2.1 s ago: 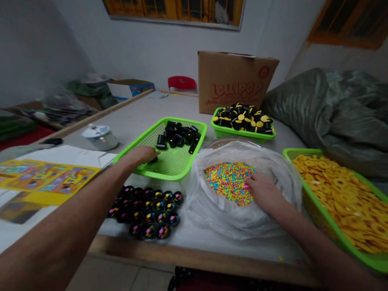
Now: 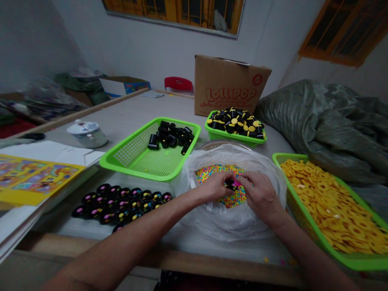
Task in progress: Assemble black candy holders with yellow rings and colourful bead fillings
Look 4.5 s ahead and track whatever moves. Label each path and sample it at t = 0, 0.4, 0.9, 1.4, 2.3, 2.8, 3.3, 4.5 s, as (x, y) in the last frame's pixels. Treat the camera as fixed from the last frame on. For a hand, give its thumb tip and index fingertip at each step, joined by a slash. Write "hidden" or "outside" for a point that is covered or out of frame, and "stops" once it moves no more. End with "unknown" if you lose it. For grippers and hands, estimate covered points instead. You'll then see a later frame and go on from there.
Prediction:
small pink scoop: (236, 184) (240, 184) (242, 194) (240, 194) (237, 194) (236, 195) (235, 195) (213, 188)
black candy holder: (230, 184) (230, 185) (227, 177) (226, 180) (179, 193) (91, 244) (98, 243) hidden
left hand: (234, 194)/(237, 186) (230, 192)/(237, 185) (229, 186)/(231, 176) (227, 186)/(232, 179) (187, 202)/(189, 184) (99, 251)/(101, 236) (83, 243)/(91, 223) (179, 156)/(180, 153)
right hand: (247, 186)/(235, 180) (246, 187)/(240, 181) (241, 193)/(237, 188) (234, 195)/(232, 197) (239, 196)/(238, 190) unknown

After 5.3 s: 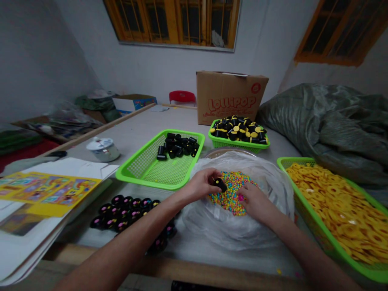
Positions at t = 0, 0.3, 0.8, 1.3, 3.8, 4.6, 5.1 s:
small pink scoop: (241, 196) (234, 198) (233, 193) (233, 188) (243, 197) (238, 191) (243, 190)
black candy holder: (219, 185) (218, 187) (208, 174) (222, 186) hidden hidden hidden
black candy holder: hidden hidden hidden hidden (164, 156) (225, 186) (235, 192)
left hand: (219, 190)/(222, 179) (219, 192)/(223, 184) (212, 179)/(213, 171) (223, 192)/(227, 184) (170, 157)/(169, 158) (227, 194)/(231, 185) (237, 200)/(239, 193)
right hand: (240, 198)/(235, 197) (234, 199)/(231, 199) (226, 198)/(218, 198) (233, 192)/(230, 187) (244, 196)/(240, 198) (237, 196)/(237, 192) (246, 192)/(243, 190)

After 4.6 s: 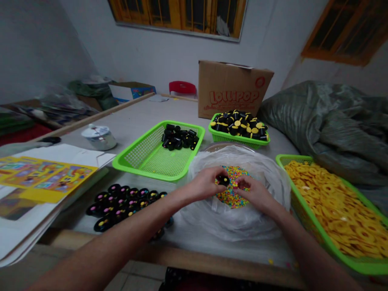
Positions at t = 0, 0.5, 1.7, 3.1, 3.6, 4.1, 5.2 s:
small pink scoop: (236, 185) (241, 184) (237, 185) (246, 187) hidden hidden (219, 188)
black candy holder: (223, 180) (232, 186) (232, 186) (216, 180) (69, 237) (80, 234) hidden
left hand: (225, 188)/(229, 179) (234, 194)/(237, 187) (233, 195)/(236, 187) (214, 189)/(216, 176) (72, 239)/(70, 228) (70, 236)/(78, 216) (183, 141)/(182, 135)
right hand: (234, 190)/(234, 186) (243, 187)/(241, 184) (244, 187)/(239, 182) (244, 193)/(243, 186) unknown

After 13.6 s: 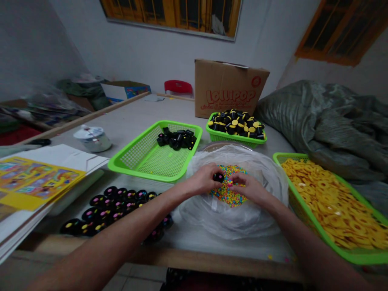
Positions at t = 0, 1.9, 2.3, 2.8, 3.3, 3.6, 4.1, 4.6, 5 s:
small pink scoop: (231, 184) hidden (238, 186) (238, 193) (239, 194) (240, 191) (235, 195) (234, 190) (223, 188)
black candy holder: (218, 177) (223, 175) (225, 182) (226, 178) (171, 236) (167, 237) stops
left hand: (221, 184)/(225, 178) (242, 183)/(244, 177) (229, 187)/(230, 183) (229, 185)/(231, 176) (173, 246)/(178, 231) (168, 243)/(175, 229) (178, 149)/(182, 145) (195, 144)/(191, 142) (190, 142)/(193, 136)
right hand: (229, 188)/(228, 184) (239, 181)/(234, 179) (230, 185)/(226, 181) (238, 184)/(236, 183) (238, 191)/(236, 188) (236, 190)/(231, 186) (234, 195)/(231, 195) (236, 189)/(229, 192) (223, 194)/(218, 190)

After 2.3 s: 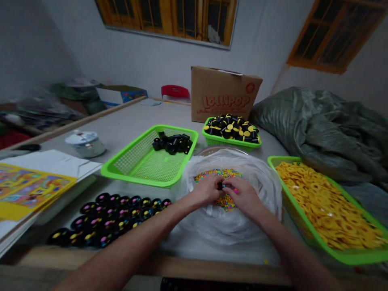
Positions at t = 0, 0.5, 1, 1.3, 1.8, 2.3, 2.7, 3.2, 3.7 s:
small pink scoop: (233, 190) (234, 197) (235, 198) (236, 195) (231, 199) (230, 194) (218, 192) (238, 191) (233, 192)
black candy holder: (221, 186) (222, 182) (165, 244) (161, 244) (161, 245) (161, 245) (161, 245) hidden hidden
black candy holder: hidden hidden hidden hidden hidden (188, 144) (186, 144) (226, 193) (227, 195)
left hand: (225, 191)/(226, 187) (224, 189)/(226, 180) (167, 254)/(173, 237) (162, 251)/(170, 235) (174, 154)/(178, 150) (191, 149)/(187, 146) (186, 147)/(189, 140) (226, 201)/(233, 194) (229, 202)/(231, 197)
right hand: (226, 189)/(222, 185) (234, 188)/(231, 187) (233, 195)/(232, 192) (232, 194)/(227, 190) (230, 200)/(227, 199) (232, 193)/(225, 196) (219, 198)/(214, 194) (236, 195)/(233, 190) (239, 195)/(230, 192)

